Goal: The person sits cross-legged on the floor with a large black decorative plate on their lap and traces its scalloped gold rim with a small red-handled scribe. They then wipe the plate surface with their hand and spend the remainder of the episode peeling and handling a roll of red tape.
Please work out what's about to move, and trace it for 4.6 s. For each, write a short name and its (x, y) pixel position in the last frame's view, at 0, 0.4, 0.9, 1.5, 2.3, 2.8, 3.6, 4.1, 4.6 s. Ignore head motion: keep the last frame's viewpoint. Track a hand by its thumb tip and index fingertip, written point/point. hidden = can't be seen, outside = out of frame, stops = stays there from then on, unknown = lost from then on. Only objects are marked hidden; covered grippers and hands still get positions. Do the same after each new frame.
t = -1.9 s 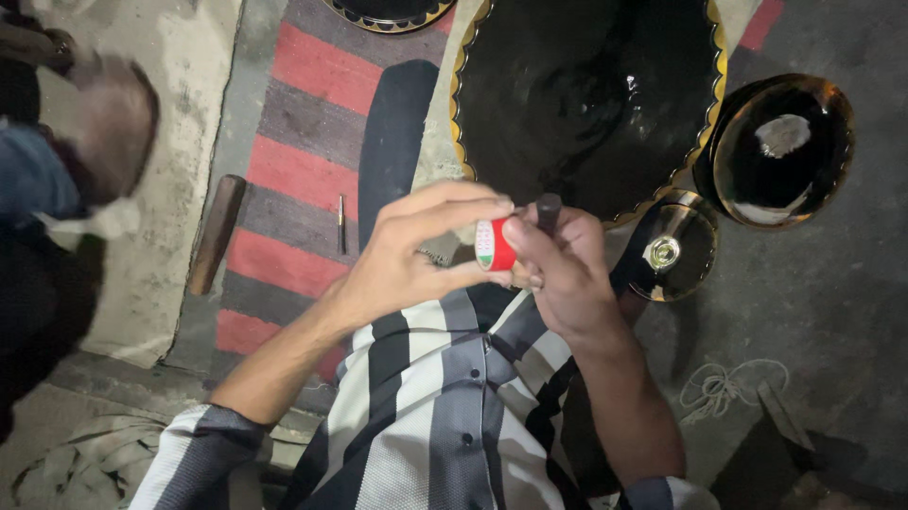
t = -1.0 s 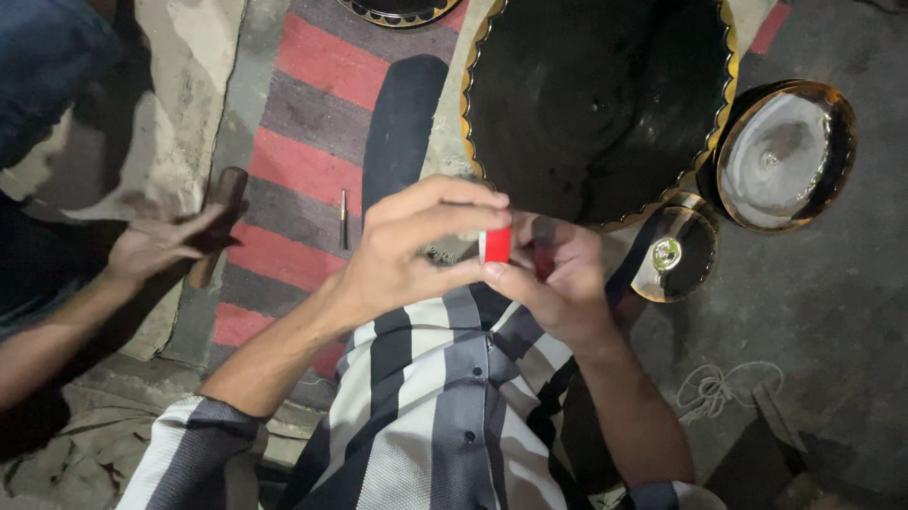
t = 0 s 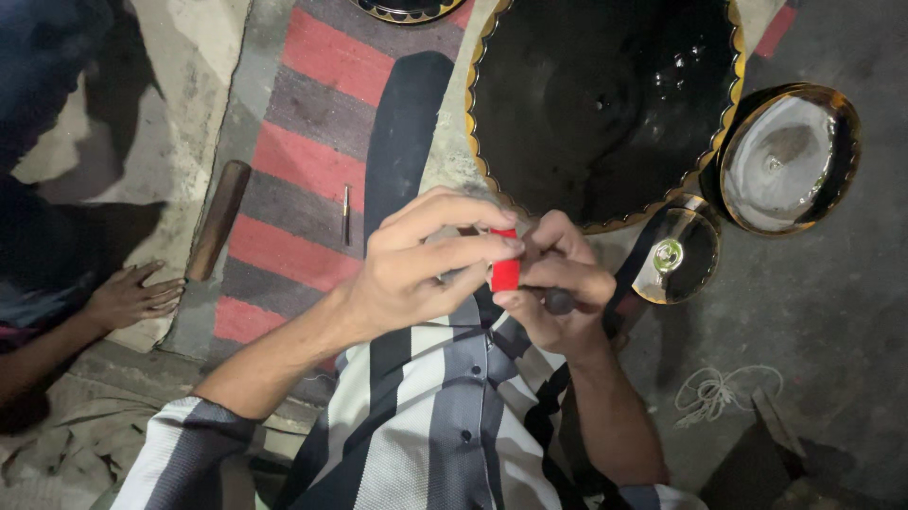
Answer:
red tape roll: (505, 264) (499, 244) (452, 252) (471, 273) (477, 275) (484, 283) (495, 289) (503, 260) (515, 256)
red-handled scribe: (555, 299) (555, 276) (601, 275) (614, 287) (602, 282) (607, 280) (605, 299) (573, 293) (619, 291)
left hand: (493, 264)/(512, 243) (512, 272)/(515, 246) (501, 258)/(442, 240) (516, 292)/(492, 262) (523, 302)/(501, 262) (527, 298)/(509, 265) (536, 303)/(516, 277) (521, 287)/(515, 216) (516, 300)/(530, 227)
right hand: (498, 297)/(508, 278) (507, 266)/(508, 262) (634, 239)/(578, 258) (564, 297)/(590, 277) (556, 279)/(568, 261) (562, 276)/(575, 264) (569, 287)/(578, 279) (510, 289)/(530, 245) (549, 268)/(550, 232)

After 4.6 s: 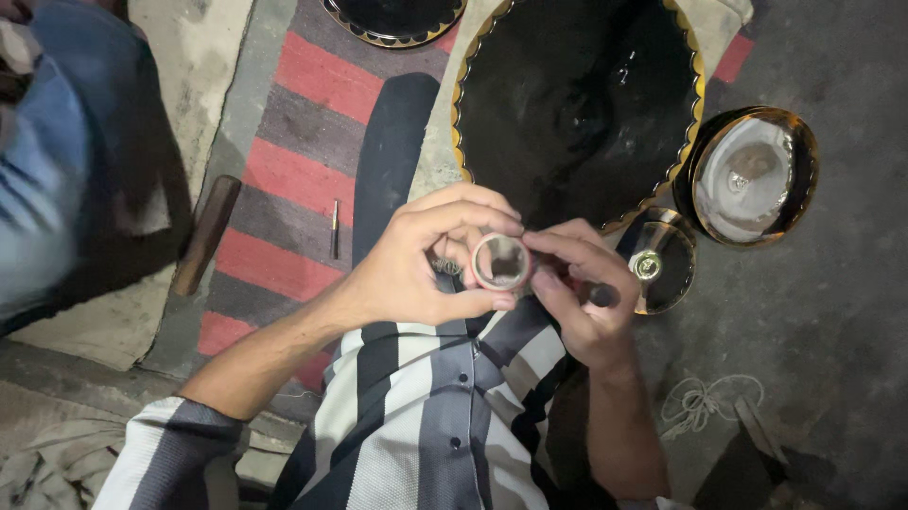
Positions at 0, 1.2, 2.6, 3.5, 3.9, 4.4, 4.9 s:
red tape roll: (501, 262) (500, 281) (492, 258) (489, 251) (480, 246) (422, 241) (550, 188)
red-handled scribe: (599, 295) (589, 304) (584, 293) (611, 262) (615, 269) (793, 249) (651, 275)
strip of red tape: hidden hidden hidden (524, 256) (522, 264) (731, 201) (609, 222)
left hand: (503, 303)/(515, 233) (492, 326)/(513, 254) (489, 310)/(490, 223) (475, 284)/(464, 273) (470, 280)/(466, 268) (429, 271)/(415, 254) (545, 256)/(564, 234)
right hand: (533, 275)/(533, 240) (522, 301)/(532, 288) (518, 280)/(531, 241) (550, 254)/(553, 256) (559, 261)/(560, 262) (729, 211)/(738, 216) (618, 250)/(632, 236)

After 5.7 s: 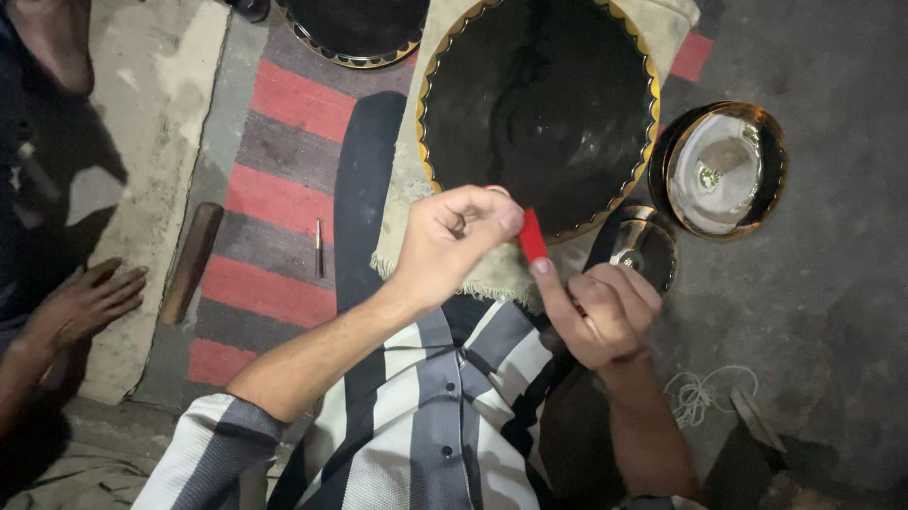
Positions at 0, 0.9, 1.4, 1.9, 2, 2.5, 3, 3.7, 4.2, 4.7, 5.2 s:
red-handled scribe: (580, 309) (613, 293) (592, 326) (590, 331) (591, 329) (631, 300) (629, 310) (591, 316) (595, 324) (618, 274) (570, 292)
strip of red tape: (532, 237) (537, 249) (530, 281) (538, 284) (540, 282) (570, 266) (560, 266) (549, 265) (559, 270) (559, 271) hidden
left hand: (508, 219)/(516, 217) (490, 280)/(501, 232) (401, 380)/(394, 127) (410, 400)/(325, 135) (413, 394)/(322, 143) (452, 456)/(535, 374) (481, 450)/(531, 391) (435, 272)/(510, 270) (493, 395)/(520, 344) (471, 389)/(509, 350) (450, 360)/(451, 342)
right hand: (556, 279)/(541, 269) (536, 258)/(549, 242) (530, 271)/(544, 269) (530, 299)/(542, 279) (531, 303)/(542, 279) (562, 301)/(573, 282) (552, 278)/(558, 272) (566, 254)/(575, 248) (559, 290)/(569, 272) (570, 273)/(574, 265) (540, 310)/(542, 295)

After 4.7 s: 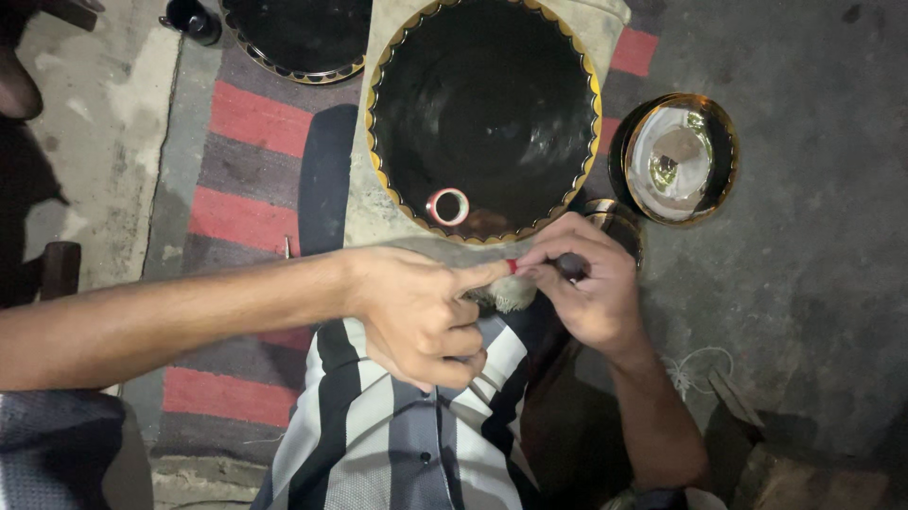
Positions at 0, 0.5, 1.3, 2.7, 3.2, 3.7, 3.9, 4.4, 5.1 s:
red tape roll: (447, 207) (447, 207) (447, 207) (447, 207) (447, 207) (447, 207) (447, 205) (447, 193) (451, 244)
red-handled scribe: (569, 265) (529, 287) (513, 289) (450, 292) (473, 311) (568, 263) (594, 261) (548, 257) (513, 251)
strip of red tape: (512, 266) hidden hidden (433, 279) (417, 261) (401, 245) (387, 164) (413, 212) hidden
left hand: (434, 391)/(469, 348) (415, 364)/(414, 346) (428, 370)/(406, 340) (439, 372)/(437, 342) (475, 365)/(478, 276) (439, 293)/(434, 283) (439, 251)/(438, 225) (443, 234)/(442, 216) (476, 284)/(462, 227)
right hand: (523, 267)/(526, 259) (502, 307)/(503, 292) (476, 288)/(476, 269) (430, 290)/(433, 286) (448, 322)/(449, 330) (521, 247)/(518, 244) (555, 244)/(548, 242) (507, 253)/(504, 238) (478, 259)/(475, 257)

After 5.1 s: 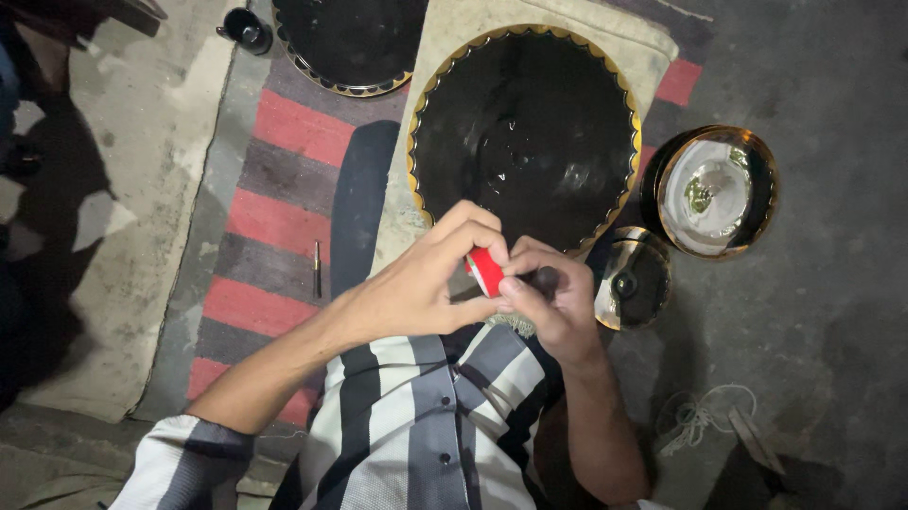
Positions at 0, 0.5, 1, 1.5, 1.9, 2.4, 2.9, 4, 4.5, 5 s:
red tape roll: (485, 272) (482, 282) (479, 289) (482, 297) (482, 301) (488, 293) (501, 288) (497, 293) (478, 284) (469, 265)
red-handled scribe: (543, 280) (616, 268) (590, 297) (594, 305) (592, 305) (598, 300) (594, 312) (586, 323) (562, 294) (591, 291)
strip of red tape: hidden hidden hidden hidden hidden hidden hidden (475, 272) (458, 260) (430, 237)
left hand: (506, 312)/(498, 259) (521, 310)/(502, 268) (520, 317)/(500, 280) (522, 333)/(505, 285) (524, 337)/(507, 290) (528, 326)/(508, 286) (536, 319)/(519, 281) (493, 338)/(510, 266) (480, 325)/(482, 259) (470, 306)/(456, 282)
right hand: (508, 286)/(506, 284) (649, 267)/(618, 263) (544, 300)/(566, 280) (554, 305)/(561, 286) (552, 305)/(563, 290) (552, 298)/(559, 289) (594, 294)/(571, 299) (529, 305)/(534, 291) (507, 287)/(515, 268) (532, 277)/(538, 269)

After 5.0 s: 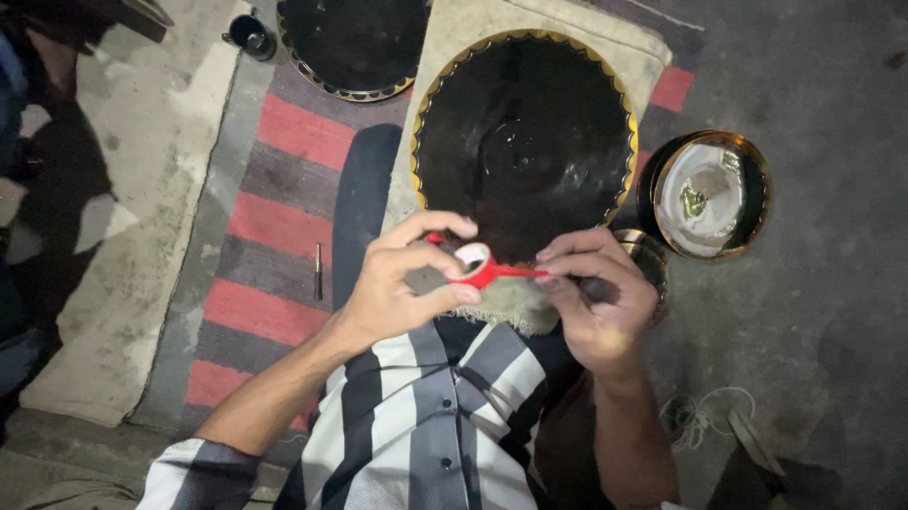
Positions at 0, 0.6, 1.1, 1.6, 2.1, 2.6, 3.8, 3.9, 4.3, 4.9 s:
red tape roll: (474, 265) (469, 294) (447, 291) (473, 233) (470, 225) hidden hidden hidden hidden hidden
red-handled scribe: (596, 289) (599, 284) (677, 259) (612, 275) (557, 326) (558, 318) (569, 337) (569, 340) (569, 344) (581, 318)
strip of red tape: (434, 238) hidden hidden hidden hidden hidden (477, 286) (481, 287) (487, 291) (497, 283)
strip of red tape: (521, 272) (521, 290) (614, 266) (580, 261) (534, 265) (510, 245) (526, 297) (527, 299) (525, 305) (530, 274)
left hand: (475, 307)/(461, 283) (460, 320)/(452, 315) (440, 315)/(424, 310) (477, 250)/(485, 229) (514, 264)/(527, 257) (488, 230)/(494, 226) (432, 320)/(446, 155) (436, 324)/(437, 146) (444, 321)/(415, 131) (470, 362)/(397, 189)
right hand: (537, 276)/(542, 268) (551, 291)/(550, 284) (628, 261)/(626, 253) (587, 272)/(590, 254) (549, 303)/(540, 291) (528, 299)/(530, 286) (540, 290)/(540, 284) (543, 294)/(538, 286) (538, 299)/(530, 293) (523, 286)/(535, 267)

